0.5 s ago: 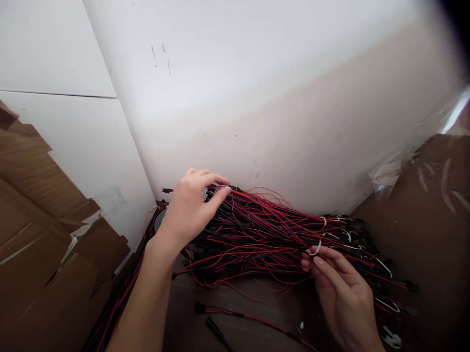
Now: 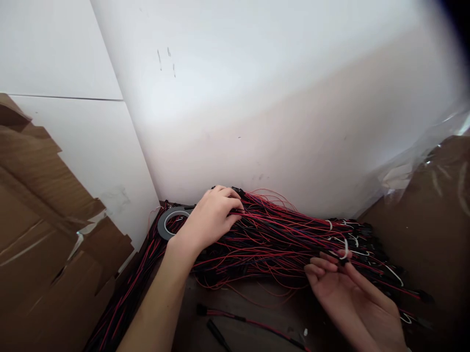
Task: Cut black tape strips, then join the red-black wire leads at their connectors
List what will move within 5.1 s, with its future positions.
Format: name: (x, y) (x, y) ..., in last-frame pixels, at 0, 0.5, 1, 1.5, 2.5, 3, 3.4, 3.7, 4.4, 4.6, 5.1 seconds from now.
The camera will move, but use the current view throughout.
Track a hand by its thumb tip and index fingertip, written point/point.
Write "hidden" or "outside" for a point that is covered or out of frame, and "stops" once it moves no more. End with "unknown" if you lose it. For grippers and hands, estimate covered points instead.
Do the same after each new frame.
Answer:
red-black wire lead with white tie: (294, 230) (313, 220) (320, 231) (312, 229) (307, 231) (307, 231) (309, 228) (308, 228) (296, 232) (288, 246) (285, 265)
left hand: (241, 215)/(244, 216) (253, 203)/(264, 206) (255, 214)/(249, 222) (243, 209)/(237, 221) (243, 212)/(235, 221) (243, 211)/(235, 221) (245, 211)/(238, 223) (245, 209)/(240, 220) (254, 251)/(248, 252) (232, 263)/(231, 258) (225, 275)/(225, 268)
right hand: (347, 260)/(341, 253) (385, 264)/(378, 261) unknown

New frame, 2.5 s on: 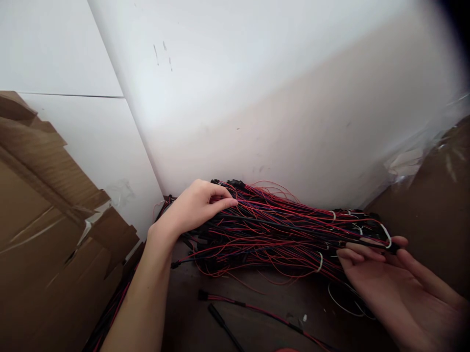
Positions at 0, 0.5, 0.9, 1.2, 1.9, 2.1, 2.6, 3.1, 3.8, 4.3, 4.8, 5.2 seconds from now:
red-black wire lead with white tie: (305, 219) (305, 219) (307, 217) (306, 216) (292, 220) (284, 234) (281, 253) (288, 263) (284, 264) (273, 253) (274, 250) (280, 254)
left hand: (239, 201)/(232, 211) (239, 200)/(232, 211) (241, 201)/(235, 213) (241, 199)/(237, 210) (247, 236)/(242, 238) (227, 248)/(228, 245) (222, 261)/(223, 256) (223, 275)/(228, 254) (228, 274)/(228, 266) (210, 253)/(217, 248) (215, 253)/(220, 250) (218, 254)/(223, 251)
right hand: (393, 251)/(397, 241) (394, 252)/(399, 241) (388, 247)/(380, 234) (387, 244)/(380, 235) (371, 231)/(380, 229) (358, 239)/(357, 235) (370, 257)/(366, 248) (376, 260)/(368, 246) (366, 255)/(363, 245) (360, 262)/(357, 255) (359, 259)/(356, 253) (367, 259)/(370, 255)

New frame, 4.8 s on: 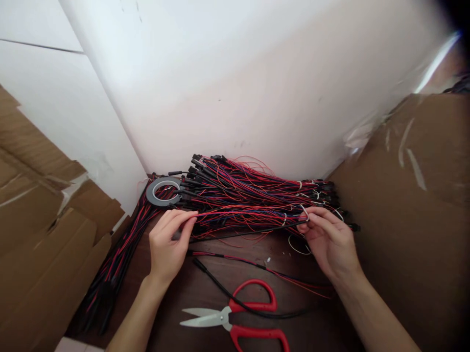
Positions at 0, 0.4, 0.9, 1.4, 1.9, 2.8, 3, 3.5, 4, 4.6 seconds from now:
red-black wire lead with white tie: (246, 212) (250, 215) (252, 216) (250, 215) (247, 211) (258, 244) (261, 243) (262, 251) (260, 245) (259, 243)
left hand: (195, 219)/(200, 216) (199, 220)/(203, 216) (200, 220)/(204, 217) (198, 220)/(203, 217) (193, 218)/(199, 212) (307, 205)/(305, 211) (305, 211)/(305, 213) (277, 209)/(278, 214) (261, 192)/(262, 198) (266, 190)/(271, 191)
right hand: (308, 213)/(307, 210) (314, 213)/(316, 210) (314, 213)/(317, 210) (314, 214)/(317, 211) (310, 211)/(313, 206) (299, 212)/(301, 205) (298, 211)/(300, 208) (310, 205)/(303, 204) (297, 212)/(296, 202) (303, 212)/(301, 204)

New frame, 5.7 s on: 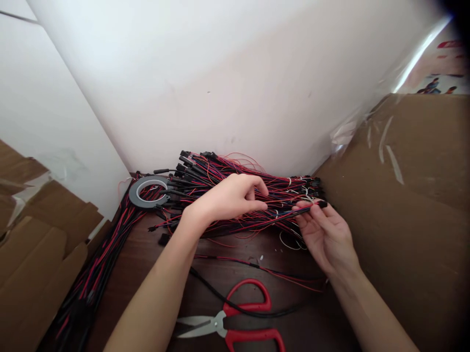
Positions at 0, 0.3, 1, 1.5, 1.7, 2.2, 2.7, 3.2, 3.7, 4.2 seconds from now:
red-black wire lead with white tie: (256, 223) (263, 211) (281, 212) (277, 162) (269, 162) (258, 161) (266, 217) (294, 245) stops
black sleeved cable: hidden hidden (301, 261) (283, 241) (279, 232) (261, 220) (258, 238) hidden hidden hidden
left hand: (268, 208)/(267, 202) (243, 221)/(242, 213) (232, 212)/(243, 221) (209, 171)/(216, 169) (201, 151)/(208, 150) (208, 141)/(217, 144) (202, 203)/(209, 200) (221, 238)/(228, 222) (227, 239)/(229, 240) (229, 241)/(230, 236)
right hand: (311, 205)/(312, 204) (327, 201)/(327, 202) (356, 209)/(314, 204) (350, 204)/(356, 194) (343, 200)/(324, 199) (309, 212)/(301, 217) (298, 222)/(296, 243) (227, 239)/(228, 244) (233, 242)/(232, 246) (233, 243)/(235, 249)

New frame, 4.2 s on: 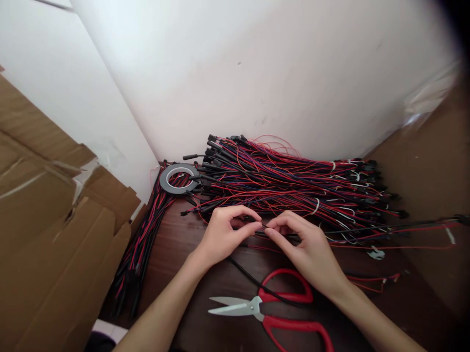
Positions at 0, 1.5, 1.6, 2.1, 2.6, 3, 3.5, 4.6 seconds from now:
red-black wire lead with white tie: (345, 235) (340, 242) (341, 241) (344, 236) (344, 236) (345, 237) (340, 229) (349, 245)
left hand: (264, 225)/(263, 221) (263, 212)/(255, 210) (263, 212)/(254, 210) (260, 208)/(252, 208) (258, 205)/(252, 209) (257, 204)/(250, 207) (256, 205)/(249, 208) (267, 215)/(258, 217)
right hand: (267, 228)/(268, 234) (273, 231)/(276, 229) (274, 229)/(277, 234) (280, 223)/(278, 230) (283, 222)/(289, 236) (279, 227)/(281, 238) (283, 225)/(285, 230) (274, 232)/(275, 232)

